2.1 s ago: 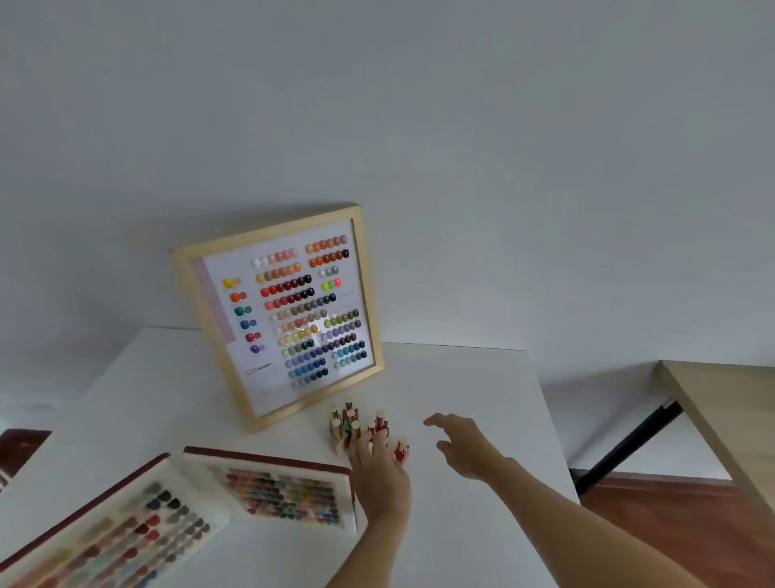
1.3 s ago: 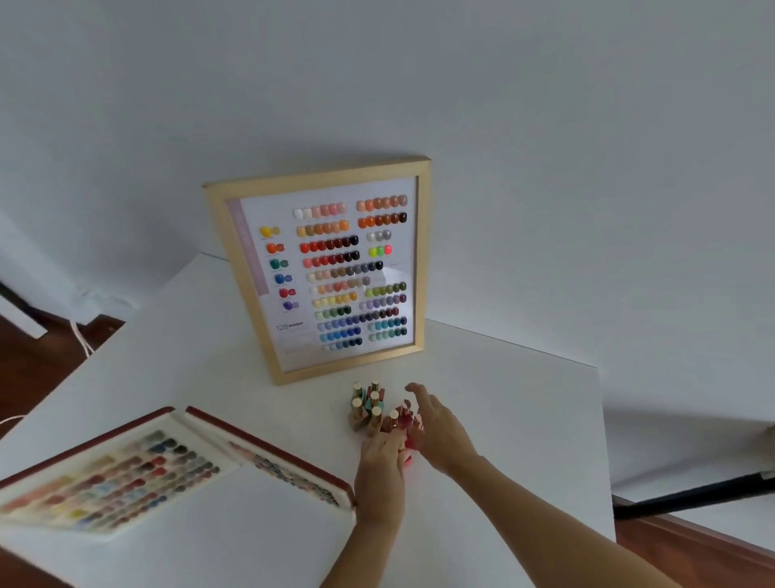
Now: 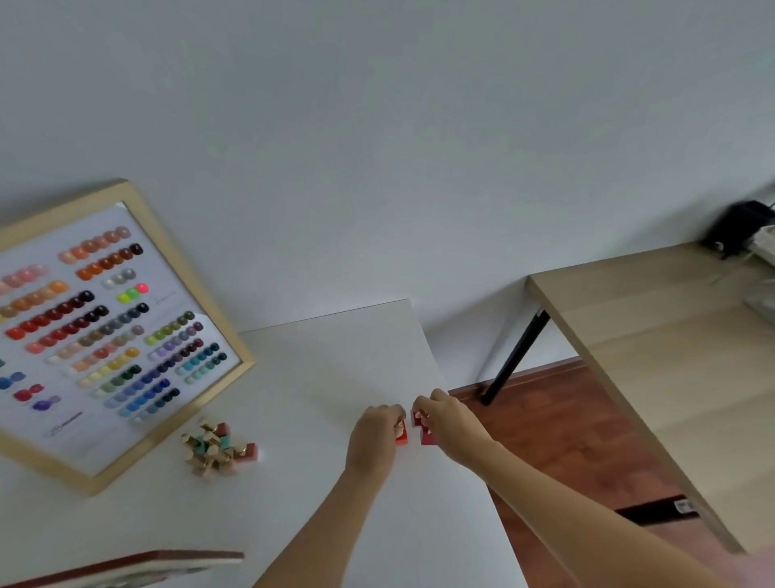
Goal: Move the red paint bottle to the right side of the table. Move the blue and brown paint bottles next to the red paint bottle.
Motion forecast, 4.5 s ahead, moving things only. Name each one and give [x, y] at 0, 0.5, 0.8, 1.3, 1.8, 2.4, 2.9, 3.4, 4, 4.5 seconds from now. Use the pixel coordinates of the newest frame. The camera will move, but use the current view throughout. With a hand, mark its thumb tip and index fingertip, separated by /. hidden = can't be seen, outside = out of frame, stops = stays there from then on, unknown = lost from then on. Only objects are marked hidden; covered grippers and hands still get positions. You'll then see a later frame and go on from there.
pair of beige paint bottles: [212, 462] [212, 462] [212, 462] hidden hidden hidden [291, 436] [368, 420] [378, 417] [364, 414]
teal blue paint bottle: [224, 444] [224, 444] [224, 444] [224, 444] [224, 444] [232, 447] [318, 401] [383, 399] stops
reddish-brown paint bottle: [247, 452] [247, 452] [247, 452] [247, 452] [247, 452] [245, 455] [335, 412] [400, 404] stops
left hand: [395, 420]/[400, 422] [410, 422]/[411, 408] [381, 433]/[381, 395] [231, 455]/[208, 448] [224, 449]/[194, 435] [221, 456]/[213, 445] [293, 436]/[290, 424] [360, 418]/[368, 416] [373, 413]/[372, 386] [235, 431]/[206, 423]
right hand: [435, 419]/[419, 412] [422, 432]/[415, 405] [432, 395]/[425, 385] [311, 401]/[301, 389] [242, 460]/[199, 426] [228, 440]/[226, 439] [326, 390]/[319, 398] [400, 384]/[387, 394] [401, 403]/[370, 385] [318, 384]/[306, 377]

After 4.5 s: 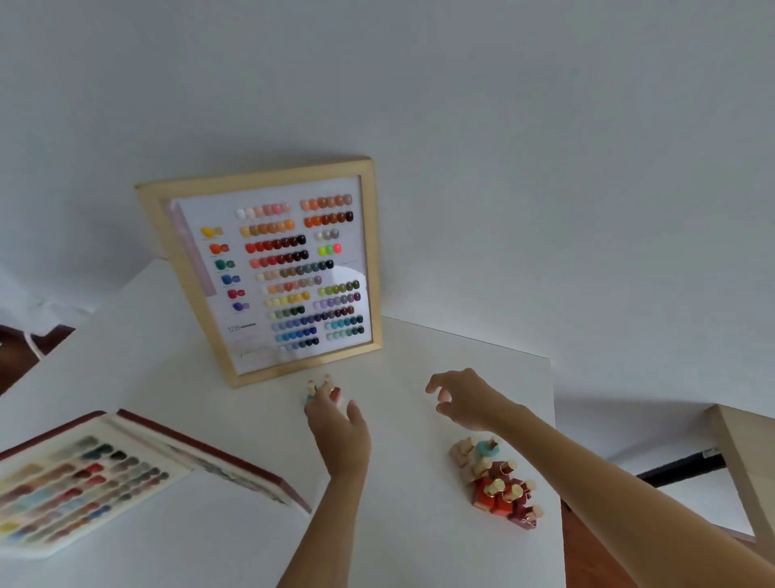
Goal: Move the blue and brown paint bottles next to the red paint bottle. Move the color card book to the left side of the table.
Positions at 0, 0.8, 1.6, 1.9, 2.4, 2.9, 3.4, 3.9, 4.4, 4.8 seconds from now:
open color card book: [133, 467] [133, 467] [133, 467] [133, 467] [133, 467] [133, 467] [133, 467] [146, 465] [89, 407] [18, 368]
teal blue paint bottle: [311, 392] [310, 395] [409, 457] [436, 487] [444, 484] stops
reddish-brown paint bottle: [331, 389] [327, 391] [432, 456] [460, 488] [470, 507] [475, 522] hidden hidden hidden hidden
left hand: [350, 403]/[331, 384] [313, 393]/[308, 382] [409, 455]/[409, 443] [441, 485]/[440, 472] [451, 486]/[450, 472] [410, 464]/[408, 434] [112, 502]/[122, 475] outside outside outside
right hand: [436, 402]/[426, 389] [326, 390]/[318, 378] [439, 441]/[433, 438] [469, 469]/[468, 456] [491, 478]/[476, 445] [454, 454]/[442, 436] [210, 466]/[223, 448] [213, 467]/[206, 465] [129, 383]/[135, 372] [24, 337]/[32, 325]

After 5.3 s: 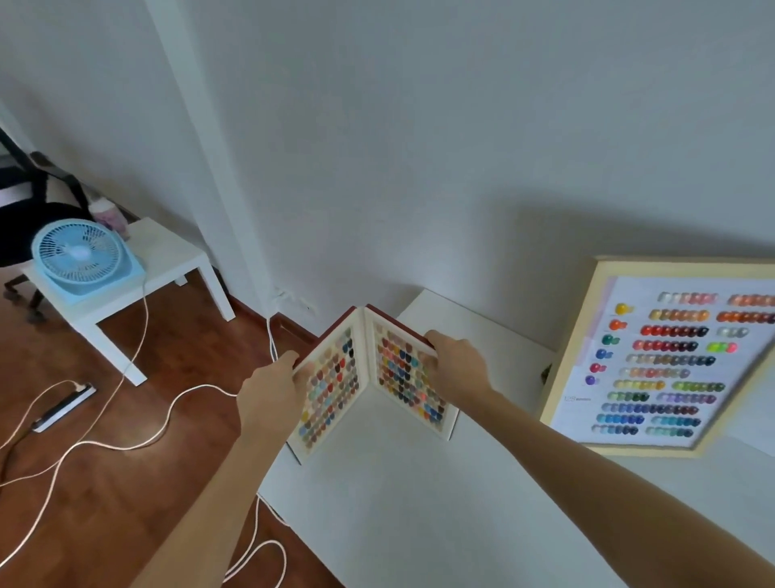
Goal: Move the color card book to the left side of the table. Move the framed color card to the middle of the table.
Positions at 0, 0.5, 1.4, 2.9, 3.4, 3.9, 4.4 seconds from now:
wood-framed color card: [670, 360] [670, 360] [668, 367] [695, 347] [695, 346] [700, 347] [696, 338]
open color card book: [367, 366] [367, 367] [313, 377] stops
left hand: [307, 363]/[297, 371] [340, 349]/[325, 337] [628, 372]/[594, 317] [607, 317]/[605, 295] [607, 317]/[602, 294] [612, 319]/[608, 283] [628, 339]/[616, 300]
right hand: [420, 352]/[419, 344] [431, 347]/[436, 331] [768, 397]/[762, 393] outside outside outside outside

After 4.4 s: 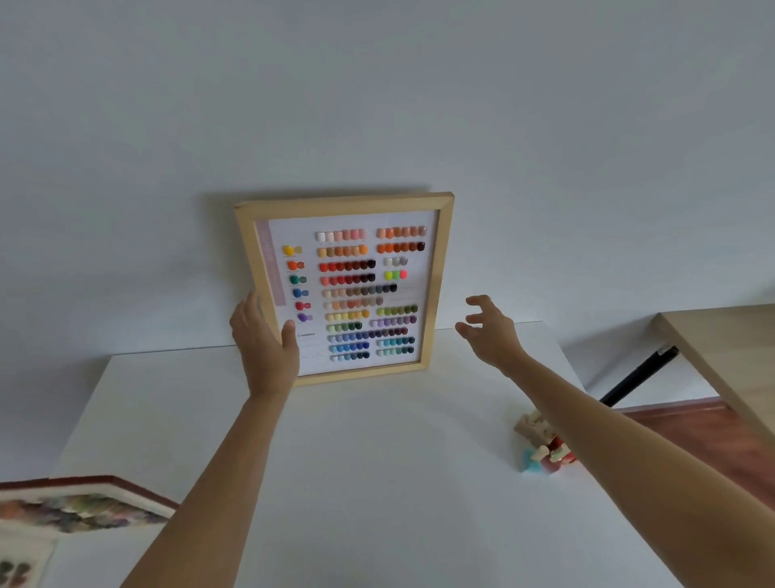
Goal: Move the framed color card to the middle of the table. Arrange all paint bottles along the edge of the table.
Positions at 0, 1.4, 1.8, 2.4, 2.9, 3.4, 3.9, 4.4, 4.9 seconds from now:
pair of dark red paint bottles: hidden [611, 448] [611, 448] [612, 447] [609, 450] [606, 450] [601, 417] [566, 347] [556, 331]
pair of beige paint bottles: [532, 427] [567, 426] [557, 431] [553, 428] [560, 429] [554, 433] [536, 406] [539, 343] [541, 328]
left hand: [292, 321]/[261, 292] [569, 425]/[567, 424] [551, 424]/[553, 419] [543, 417]/[552, 410] [575, 426]/[564, 408] [554, 438]/[556, 427] [535, 405]/[536, 399] [537, 344]/[537, 342] [543, 337]/[542, 314]
right hand: [459, 322]/[467, 303] [605, 427]/[594, 420] [606, 427]/[603, 426] [615, 458]/[594, 426] [608, 457]/[600, 441] [604, 453]/[598, 443] [603, 419]/[597, 413] [569, 349]/[564, 344] [555, 340]/[554, 313]

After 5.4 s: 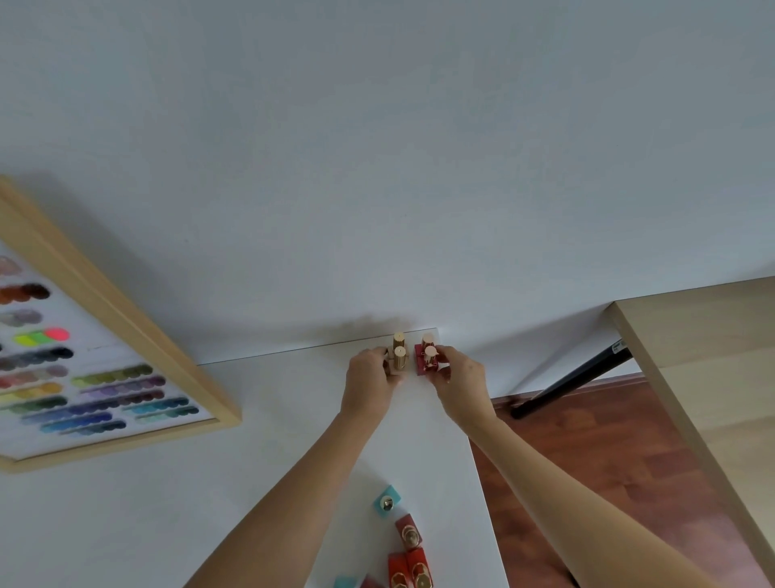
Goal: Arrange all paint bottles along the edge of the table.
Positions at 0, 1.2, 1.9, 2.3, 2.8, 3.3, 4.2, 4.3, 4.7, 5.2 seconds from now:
bright red paint bottle: [398, 572] [398, 572] [398, 572] [402, 572] [433, 567] [458, 516] [399, 395] [394, 384] [385, 360] [388, 345]
bright red paint bottle: [419, 569] [419, 569] [419, 569] [423, 563] [450, 553] [466, 500] [400, 381] [395, 368] [382, 343] [386, 327]
pair of dark red paint bottles: [427, 356] [431, 332] stops
pair of beige paint bottles: [397, 355] [412, 331] stops
teal blue paint bottle: [387, 501] [387, 501] [387, 501] [387, 501] [387, 501] [387, 499] [363, 408] [362, 395] [362, 365] [362, 360]
teal blue paint bottle: [345, 583] [345, 583] outside [323, 587] [343, 508] [375, 469] [358, 392] [358, 379] [360, 349] [359, 345]
left hand: [397, 377]/[397, 366] [394, 391]/[381, 364] outside/[356, 580] outside/[332, 581] [365, 525]/[332, 509] [375, 522]/[369, 468] [368, 419]/[357, 386] [366, 406]/[356, 373] [370, 376]/[357, 347] [384, 370]/[357, 353]
right hand: [433, 369]/[429, 358] [439, 379]/[442, 354] outside/[420, 564] outside/[422, 547] outside/[444, 548] [449, 530]/[458, 487] [399, 407]/[399, 374] [394, 393]/[395, 365] [393, 366]/[389, 346] [419, 371]/[438, 345]

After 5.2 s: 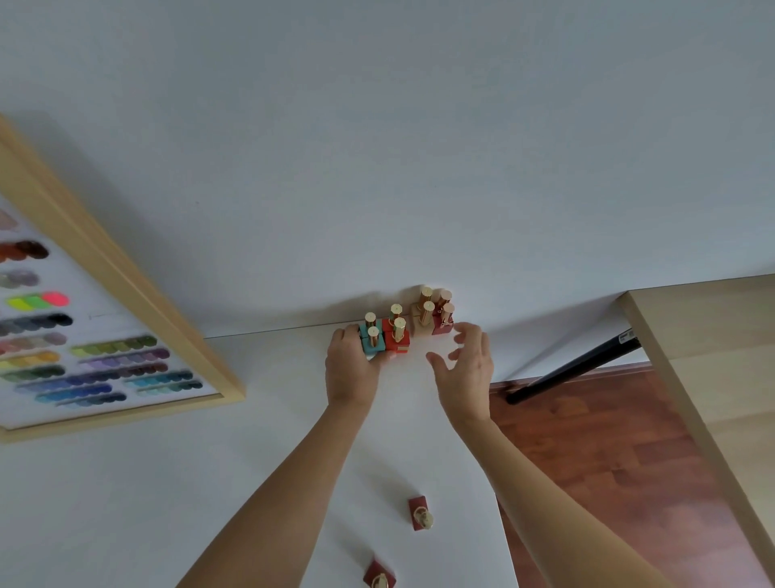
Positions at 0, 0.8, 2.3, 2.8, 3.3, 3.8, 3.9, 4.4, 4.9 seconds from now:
teal blue paint bottle: [373, 341] [379, 325] stops
teal blue paint bottle: [369, 325] [377, 309] stops
reddish-brown paint bottle: [420, 513] [420, 513] [395, 469] [358, 369] [352, 334] [357, 330] [358, 329] [360, 328] [358, 343]
reddish-brown paint bottle: [379, 576] [379, 576] [329, 472] [332, 343] [344, 315] [353, 312] [353, 312] [357, 310] [357, 323]
left hand: [395, 351]/[367, 333] [401, 340]/[378, 325] [322, 466]/[320, 450] [324, 335]/[327, 328] [340, 326]/[341, 323] [356, 343]/[352, 329] [359, 337]/[354, 326] [363, 338]/[356, 333] [343, 389]/[331, 353]
right hand: [431, 354]/[451, 329] [444, 330]/[442, 322] [413, 457]/[411, 442] [374, 359]/[374, 345] [356, 332]/[351, 331] [431, 334]/[453, 314] [448, 341]/[470, 312] [440, 330]/[442, 320] [442, 369]/[460, 341]

